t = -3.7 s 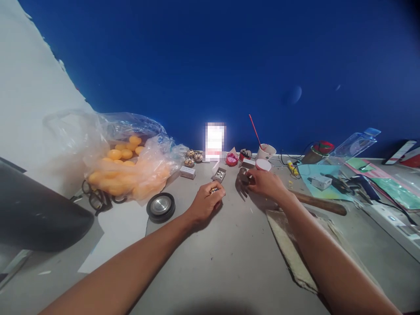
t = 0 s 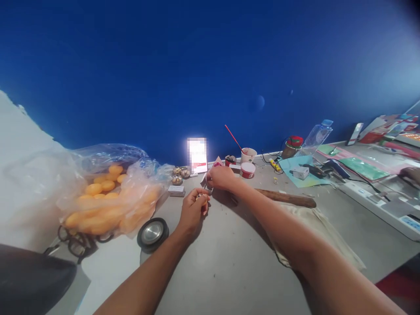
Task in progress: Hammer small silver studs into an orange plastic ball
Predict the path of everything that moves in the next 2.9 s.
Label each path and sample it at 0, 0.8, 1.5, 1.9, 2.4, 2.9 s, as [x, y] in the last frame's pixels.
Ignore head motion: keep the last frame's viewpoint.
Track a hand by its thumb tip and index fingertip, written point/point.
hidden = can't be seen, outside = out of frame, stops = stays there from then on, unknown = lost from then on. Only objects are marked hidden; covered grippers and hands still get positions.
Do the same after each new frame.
right hand: [210, 181]/[208, 182] [212, 176]/[211, 178] [213, 193]/[217, 195] [214, 188]/[216, 194] [213, 193]/[215, 194] [212, 192]/[216, 195]

